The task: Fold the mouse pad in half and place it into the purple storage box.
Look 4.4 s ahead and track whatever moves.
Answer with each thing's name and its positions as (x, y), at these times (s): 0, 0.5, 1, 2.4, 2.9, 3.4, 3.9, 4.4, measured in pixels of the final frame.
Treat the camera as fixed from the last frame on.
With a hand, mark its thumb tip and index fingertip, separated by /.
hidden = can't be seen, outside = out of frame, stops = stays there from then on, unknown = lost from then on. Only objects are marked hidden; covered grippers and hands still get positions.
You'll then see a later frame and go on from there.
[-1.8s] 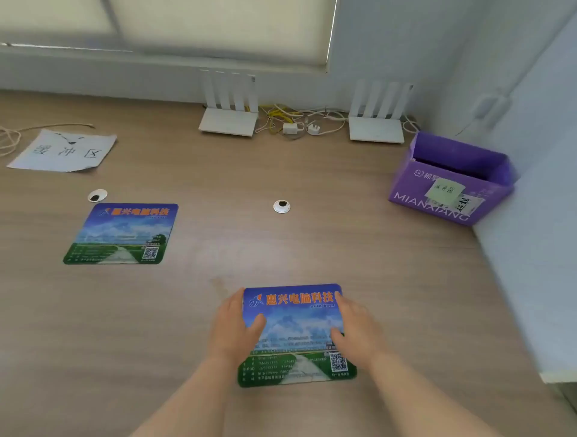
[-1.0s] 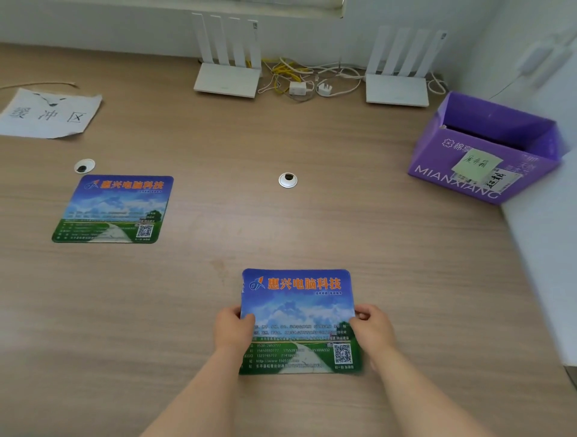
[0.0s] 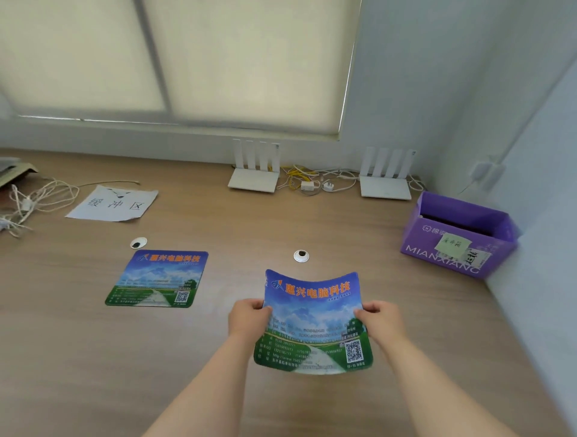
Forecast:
blue and green mouse pad: (313, 324) (313, 303) (312, 287) (315, 234) (326, 235) (358, 244) (471, 249) (503, 247)
left hand: (268, 311)/(276, 314) (307, 273)/(309, 278) (315, 262)/(322, 266) (288, 211)/(288, 210) (296, 202)/(291, 207) (329, 210)/(323, 216) (426, 221)/(423, 223) (461, 218)/(457, 221)
right hand: (355, 313)/(353, 314) (320, 275)/(322, 282) (317, 270)/(313, 272) (344, 211)/(336, 210) (360, 211)/(359, 210) (396, 224)/(395, 223) (510, 233)/(503, 232) (547, 236)/(537, 234)

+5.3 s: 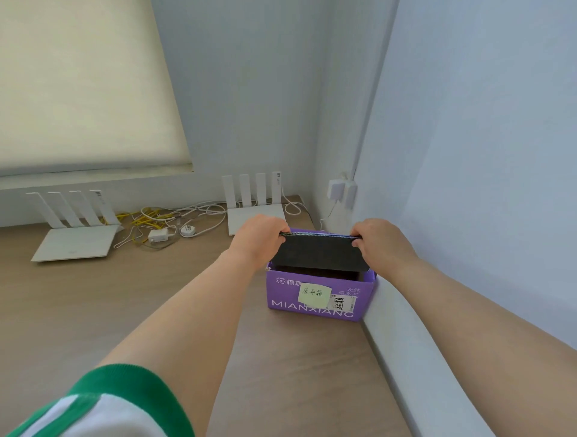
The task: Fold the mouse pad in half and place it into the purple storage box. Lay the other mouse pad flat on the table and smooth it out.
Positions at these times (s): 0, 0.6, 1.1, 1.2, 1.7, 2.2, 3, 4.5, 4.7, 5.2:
blue and green mouse pad: (320, 253) (317, 264) (312, 269) (312, 269) (312, 269) hidden hidden hidden hidden hidden
left hand: (284, 233)/(288, 233) (281, 248)/(290, 248) (280, 256)/(284, 246) (279, 258)/(283, 247) (247, 284)/(250, 263) (74, 389)/(95, 354) outside outside outside outside
right hand: (355, 237)/(353, 237) (348, 250)/(346, 247) (349, 254)/(348, 250) (352, 256)/(351, 251) (344, 276)/(341, 263) (213, 379)/(224, 346) outside outside outside outside

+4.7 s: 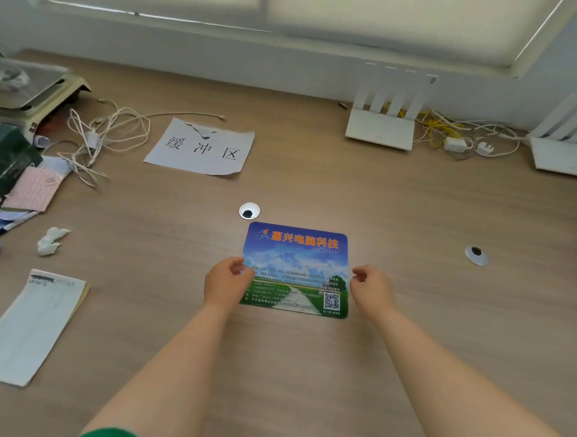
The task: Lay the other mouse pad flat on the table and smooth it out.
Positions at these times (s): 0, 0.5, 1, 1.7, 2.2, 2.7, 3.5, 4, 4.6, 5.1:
blue and green mouse pad: (295, 269) (294, 270) (296, 273) (337, 243) (437, 267) outside outside outside outside outside
left hand: (251, 271)/(245, 261) (245, 275)/(236, 266) (252, 258)/(249, 265) (265, 230)/(263, 237) (362, 249)/(356, 257) (546, 337)/(536, 346) outside outside outside outside/(505, 400)
right hand: (357, 281)/(354, 271) (352, 281)/(348, 276) (339, 266)/(338, 272) (420, 240)/(412, 245) (570, 281)/(551, 284) outside outside outside outside outside/(562, 411)

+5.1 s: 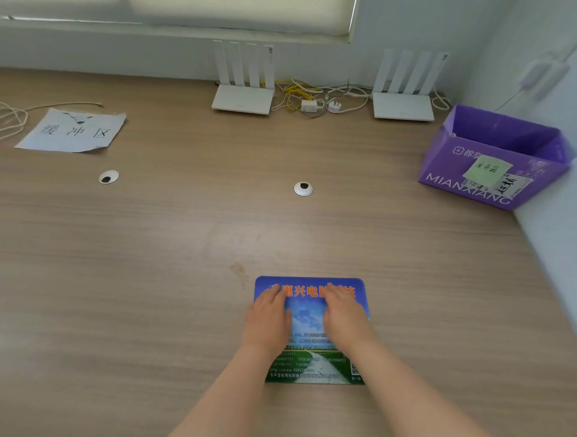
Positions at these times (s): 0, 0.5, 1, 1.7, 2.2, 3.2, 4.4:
left hand: (287, 305)/(282, 284) (294, 309)/(292, 283) (279, 307)/(276, 283) (302, 388)/(304, 351) (259, 416)/(255, 374) (263, 376)/(252, 356) (268, 414)/(263, 365)
right hand: (331, 307)/(326, 285) (310, 314)/(304, 283) (358, 314)/(349, 281) (313, 380)/(305, 339) (389, 428)/(368, 392) (359, 364)/(358, 327) (368, 434)/(361, 382)

